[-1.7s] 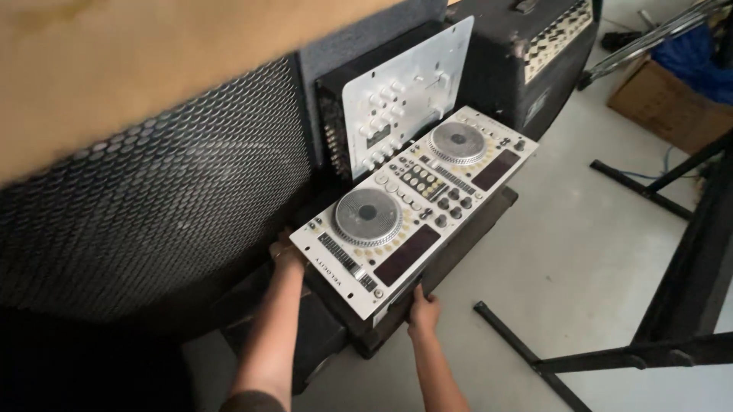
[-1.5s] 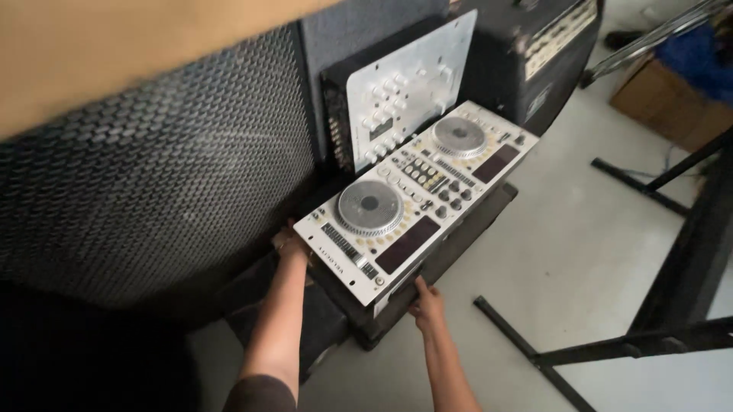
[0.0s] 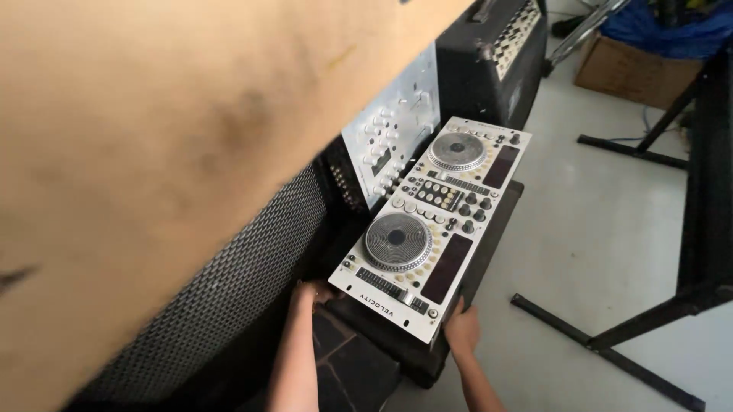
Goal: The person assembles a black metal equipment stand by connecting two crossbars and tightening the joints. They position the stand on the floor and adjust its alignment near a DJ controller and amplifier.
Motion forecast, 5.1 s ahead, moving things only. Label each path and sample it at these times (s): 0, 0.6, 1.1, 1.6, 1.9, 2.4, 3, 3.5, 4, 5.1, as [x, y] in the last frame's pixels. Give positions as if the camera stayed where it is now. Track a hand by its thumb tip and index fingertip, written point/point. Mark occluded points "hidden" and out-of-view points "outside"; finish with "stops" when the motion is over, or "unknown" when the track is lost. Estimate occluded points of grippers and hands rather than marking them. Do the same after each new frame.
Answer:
black metal keyboard stand: [701, 235] [701, 235] [701, 235] [701, 235] [701, 235] [701, 235] [701, 235] [701, 235] [701, 235] outside
small black speaker box: [347, 372] [347, 372] [347, 372] [347, 372] [347, 372] [291, 377] [296, 365] [318, 343] [360, 224] [360, 224]
silver DJ controller: [435, 217] [436, 208] [436, 204] [426, 210] outside stops
left hand: [345, 296]/[332, 291] [344, 291]/[342, 276] [344, 280]/[339, 273] [338, 276]/[339, 262] [296, 320]/[294, 315] [268, 386]/[274, 393] [218, 409]/[235, 398] outside outside/[421, 400] unknown
right hand: [459, 298]/[463, 314] [460, 303]/[465, 308] [464, 307]/[474, 299] [454, 309]/[463, 303] [435, 351]/[439, 352] [354, 403]/[352, 391] [380, 368]/[367, 378] [364, 372]/[334, 389] [621, 366]/[605, 361] outside

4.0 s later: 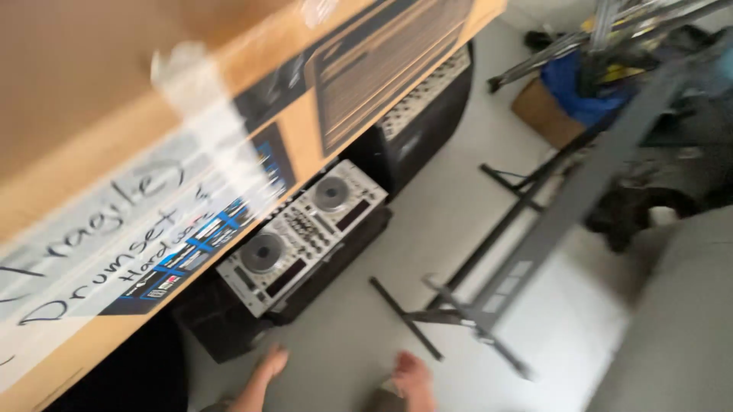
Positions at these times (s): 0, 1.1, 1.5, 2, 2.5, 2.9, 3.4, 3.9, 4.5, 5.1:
black metal keyboard stand: [538, 235] [453, 272] [436, 323] [396, 315] [354, 291] [342, 279] [332, 276] [332, 275] [317, 267] [316, 263]
left hand: [284, 370]/[283, 357] [436, 401]/[411, 358] outside/[393, 346] outside [224, 390]/[225, 366] [226, 380]/[226, 353] [200, 361]/[205, 338] [195, 370]/[200, 341] [172, 370]/[186, 338] [187, 389]/[188, 348]
right hand: [407, 362]/[400, 357] outside [566, 279]/[550, 223] [527, 231]/[490, 211] [454, 188]/[426, 176] [446, 167]/[413, 150] [445, 169]/[417, 154] [449, 170]/[416, 153] [417, 192]/[376, 173] [409, 180]/[378, 160]

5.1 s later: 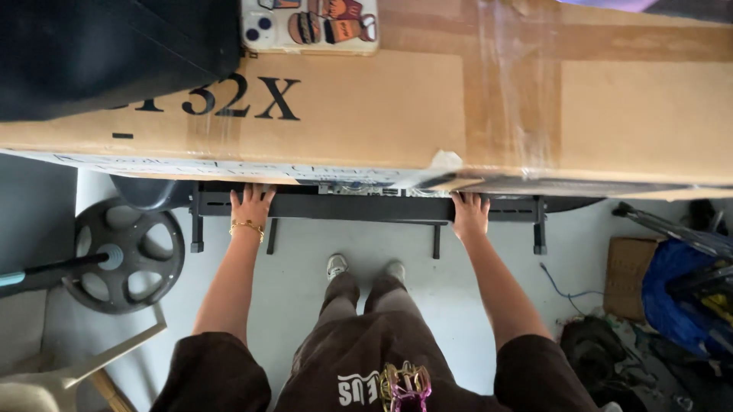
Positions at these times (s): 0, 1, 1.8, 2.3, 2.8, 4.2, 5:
black metal keyboard stand: [364, 207] [362, 206] [362, 206] [377, 211] [386, 259] [370, 365] [338, 340]
left hand: [258, 206]/[273, 187] [456, 356]/[441, 321] [389, 347]/[409, 348] [310, 289]/[314, 284] [264, 318]/[269, 313] [185, 381]/[196, 365] [410, 331]/[386, 323]
right hand: [455, 221]/[453, 194] [454, 341]/[446, 321] [399, 314]/[405, 295] [350, 224]/[342, 188] [364, 273]/[357, 256] outside/[517, 392] [459, 399]/[440, 371]

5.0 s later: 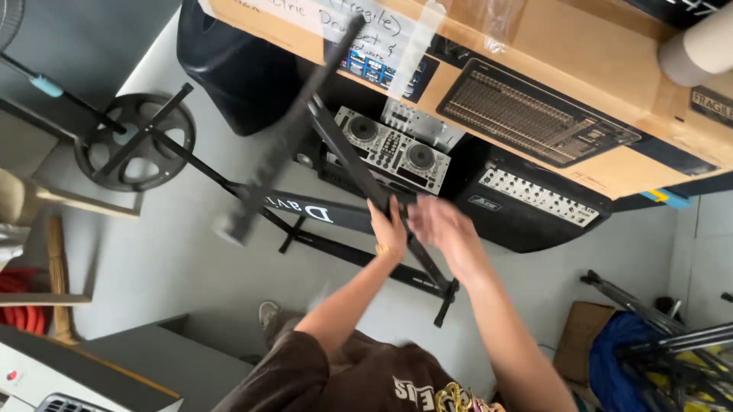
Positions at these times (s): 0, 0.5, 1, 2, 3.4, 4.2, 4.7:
black metal keyboard stand: [326, 212] [343, 243] [383, 262] [380, 221] [350, 201] [377, 207] [410, 186]
left hand: [399, 198]/[378, 196] [454, 277]/[445, 293] [251, 197]/[239, 170] [267, 156]/[256, 145] [217, 166]/[207, 137] [295, 162]/[280, 159] [402, 206]/[401, 199]
right hand: [435, 211]/[422, 200] [478, 219]/[481, 217] [548, 299]/[548, 297] [545, 295]/[545, 309] [492, 276]/[505, 280] [420, 225]/[428, 214] [367, 138]/[354, 168]

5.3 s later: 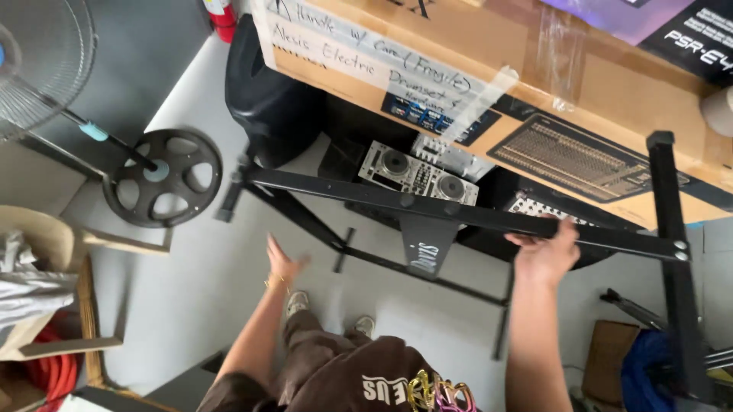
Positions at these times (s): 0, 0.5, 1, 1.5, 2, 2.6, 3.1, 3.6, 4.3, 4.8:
black metal keyboard stand: [429, 235] [421, 227] [373, 205] [320, 203] [365, 229] [416, 248] [409, 274] [423, 273] [409, 269] [410, 269]
left hand: [313, 258]/[271, 236] [277, 172]/[282, 164] [388, 189]/[390, 155] [367, 203]/[379, 173] [333, 205]/[341, 174] [285, 186]/[285, 185] [332, 263]/[328, 257] [425, 289]/[416, 269] [428, 280]/[417, 272] [427, 278]/[414, 272]
right hand: [572, 217]/[553, 220] [597, 262]/[581, 254] [545, 270]/[535, 260] [492, 294]/[486, 288] [455, 298]/[471, 271] [455, 269]/[473, 255] [431, 287]/[441, 273] [427, 279]/[442, 267] [426, 274]/[433, 261] [426, 272]/[433, 271]

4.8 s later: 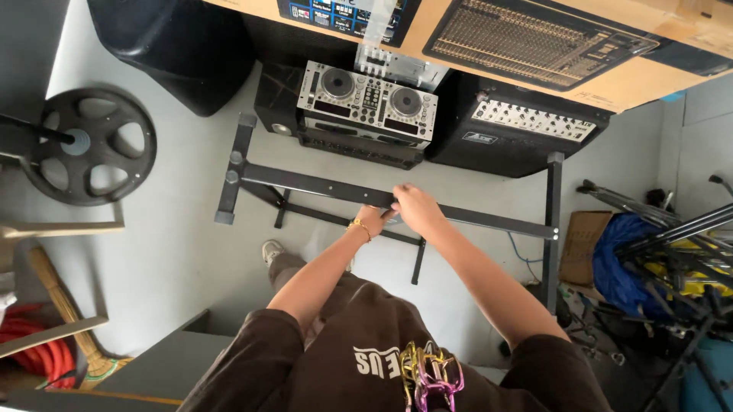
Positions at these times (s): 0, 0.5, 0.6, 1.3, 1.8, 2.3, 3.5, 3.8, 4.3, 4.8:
left hand: [399, 211]/[385, 207] [393, 216]/[380, 213] [392, 216]/[379, 213] [392, 217]/[383, 210] [393, 217]/[384, 205] [392, 217]/[381, 211] [394, 218]/[379, 213] [391, 218]/[377, 216] [388, 219]/[374, 220] [388, 221]/[370, 228]

